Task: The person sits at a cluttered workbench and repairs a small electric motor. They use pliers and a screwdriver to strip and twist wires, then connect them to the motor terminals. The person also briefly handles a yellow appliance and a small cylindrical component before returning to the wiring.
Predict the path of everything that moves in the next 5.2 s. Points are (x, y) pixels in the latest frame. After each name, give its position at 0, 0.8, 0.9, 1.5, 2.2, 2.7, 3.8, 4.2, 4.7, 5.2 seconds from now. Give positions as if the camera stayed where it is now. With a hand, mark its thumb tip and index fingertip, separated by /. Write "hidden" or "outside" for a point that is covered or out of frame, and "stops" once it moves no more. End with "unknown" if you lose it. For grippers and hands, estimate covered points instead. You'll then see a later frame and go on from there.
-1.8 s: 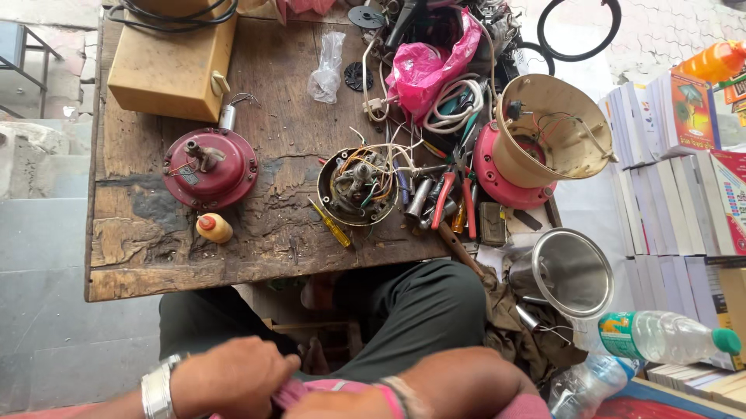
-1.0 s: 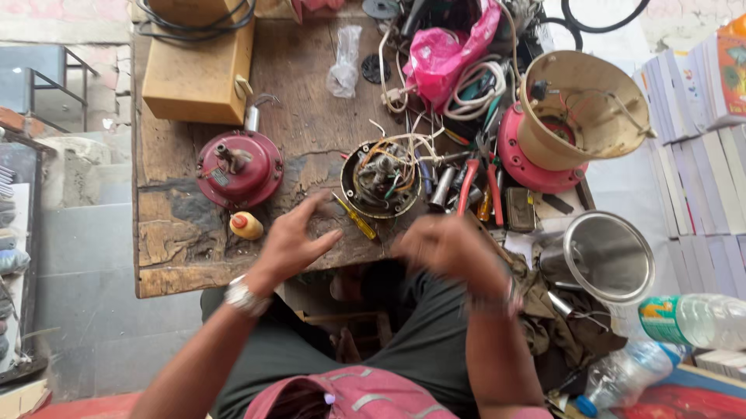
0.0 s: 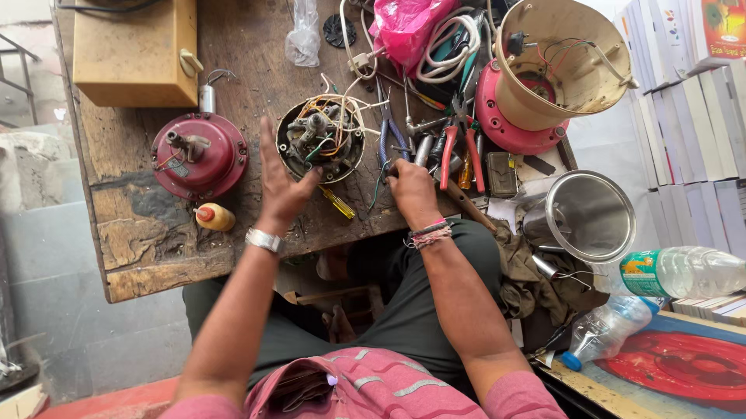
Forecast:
open electric motor with loose wires: (319, 139) (323, 125) stops
left hand: (323, 168)/(263, 117) (299, 145)/(253, 111) (331, 153)/(267, 107) (341, 138)/(258, 89) (343, 138)/(268, 75) stops
right hand: (386, 172)/(393, 166) (389, 165)/(390, 150) (386, 154)/(380, 143) (365, 122)/(363, 114) (367, 125)/(369, 112) (361, 126)/(363, 114) (371, 126)/(367, 116) (362, 125)/(366, 115) (361, 126)/(364, 119) (358, 137)/(364, 122)

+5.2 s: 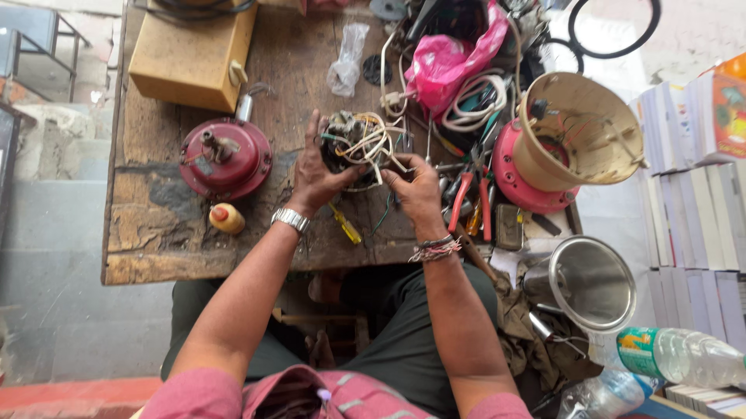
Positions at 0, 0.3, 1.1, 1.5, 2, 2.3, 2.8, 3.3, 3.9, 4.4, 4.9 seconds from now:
left hand: (369, 169)/(315, 102) (366, 166)/(325, 90) (368, 164)/(330, 86) (363, 162)/(341, 82) (331, 190)/(305, 155) (377, 232)/(373, 206) (372, 222)/(368, 207) (351, 182)/(345, 165) (377, 198)/(382, 178) (392, 142)/(401, 118) (329, 110)/(334, 99)
right hand: (382, 170)/(390, 157) (381, 161)/(383, 157) (382, 154)/(384, 155) (388, 160)/(392, 154) (401, 194)/(404, 178) (426, 180)/(429, 166) (398, 203)/(394, 178) (399, 188)/(398, 182) (396, 182)/(405, 175) (392, 159)/(397, 156) (377, 166)/(381, 161)

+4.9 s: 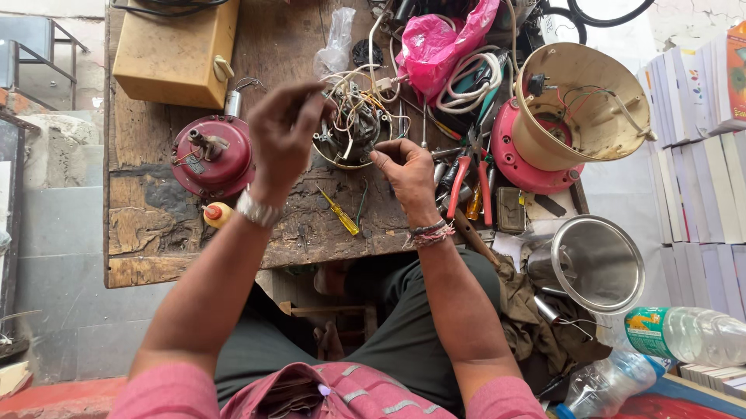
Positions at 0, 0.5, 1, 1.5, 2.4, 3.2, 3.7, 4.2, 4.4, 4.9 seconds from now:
left hand: (317, 99)/(321, 88) (315, 164)/(315, 150) (340, 186)/(340, 174) (348, 161)/(320, 120) (363, 143)/(347, 90) (366, 144)/(347, 89) (365, 143)/(347, 90) (366, 142)/(347, 92) (367, 145)/(342, 86) (346, 199)/(323, 168)
right hand: (372, 154)/(376, 148) (374, 152)/(377, 147) (373, 146)/(376, 140) (371, 139)/(377, 137) (368, 139)/(375, 138) (374, 142)/(382, 139) (370, 137)/(377, 136) (397, 162)/(404, 145) (424, 187)/(424, 178) (422, 189)/(421, 189)

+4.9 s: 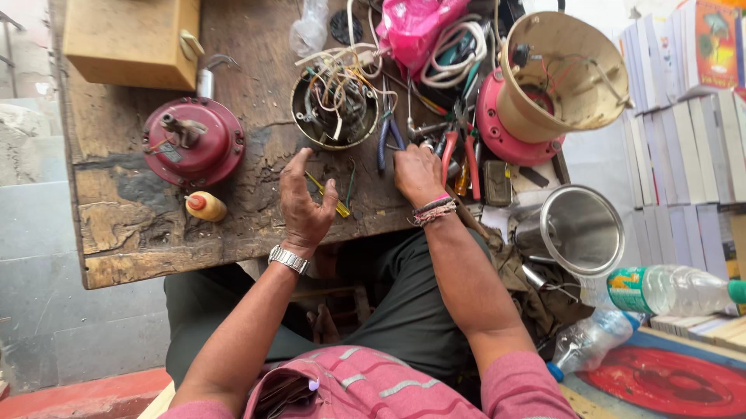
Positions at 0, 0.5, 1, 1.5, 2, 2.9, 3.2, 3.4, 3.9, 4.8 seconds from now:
left hand: (330, 181)/(304, 149) (345, 163)/(347, 158) (343, 162)/(344, 159) (329, 143)/(282, 82) (352, 134)/(322, 57) (353, 125)/(338, 56) (357, 129)/(339, 56) (358, 129)/(339, 54) (358, 131)/(341, 57) (348, 125)/(338, 56)
right hand: (405, 166)/(403, 167) (373, 157)/(371, 143) (354, 168)/(348, 159) (383, 134)/(381, 125) (366, 138)/(361, 127) (363, 132)/(361, 120) (366, 130)/(365, 121) (368, 130)/(366, 121) (368, 133)/(366, 123) (357, 124)/(357, 111)

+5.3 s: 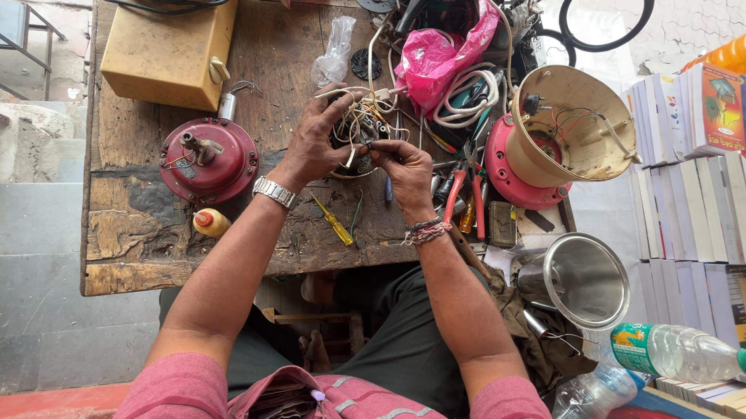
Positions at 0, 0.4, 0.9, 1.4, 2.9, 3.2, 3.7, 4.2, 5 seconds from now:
left hand: (364, 154)/(361, 94) (363, 154)/(358, 96) (362, 154)/(359, 98) (362, 151)/(360, 95) (355, 148)/(342, 95) stops
right hand: (375, 154)/(375, 144) (372, 152)/(373, 143) (369, 149)/(371, 143) (372, 142)/(389, 138) (373, 149)/(374, 140) (373, 154)/(375, 143) (374, 148)/(377, 141) stops

